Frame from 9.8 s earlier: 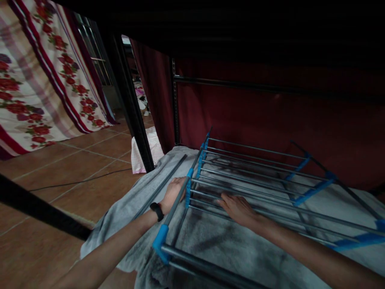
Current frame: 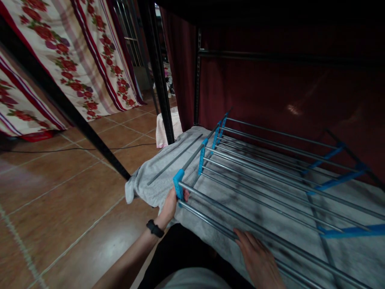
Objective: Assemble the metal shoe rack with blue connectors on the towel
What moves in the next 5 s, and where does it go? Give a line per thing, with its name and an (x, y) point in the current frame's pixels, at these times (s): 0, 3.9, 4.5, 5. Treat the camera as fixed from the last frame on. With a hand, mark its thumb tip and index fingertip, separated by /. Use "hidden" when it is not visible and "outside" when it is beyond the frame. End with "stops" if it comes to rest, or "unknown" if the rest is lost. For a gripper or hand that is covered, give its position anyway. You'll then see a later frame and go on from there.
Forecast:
metal shoe rack with blue connectors: (265, 193) (247, 172) (248, 170) (246, 172)
left hand: (177, 186)/(184, 196) (243, 240)/(256, 242) (273, 245)/(276, 244) (270, 242)/(274, 243)
right hand: (240, 245)/(233, 232) outside/(290, 267) outside outside/(355, 286)

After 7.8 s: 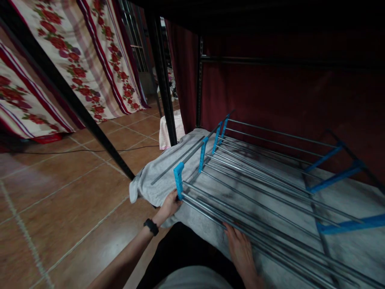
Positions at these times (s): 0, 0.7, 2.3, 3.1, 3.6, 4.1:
metal shoe rack with blue connectors: (260, 191) (259, 191) (242, 182) (261, 194) (262, 189) (260, 187)
right hand: (230, 234)/(223, 225) (231, 234)/(223, 225) outside unknown

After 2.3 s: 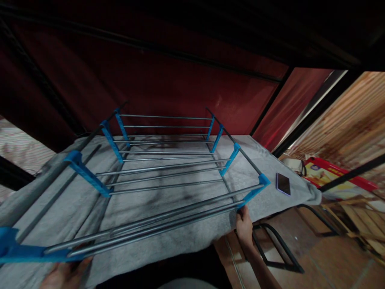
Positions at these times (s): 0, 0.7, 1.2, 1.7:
metal shoe rack with blue connectors: (168, 177) (179, 182) (172, 180) (169, 179)

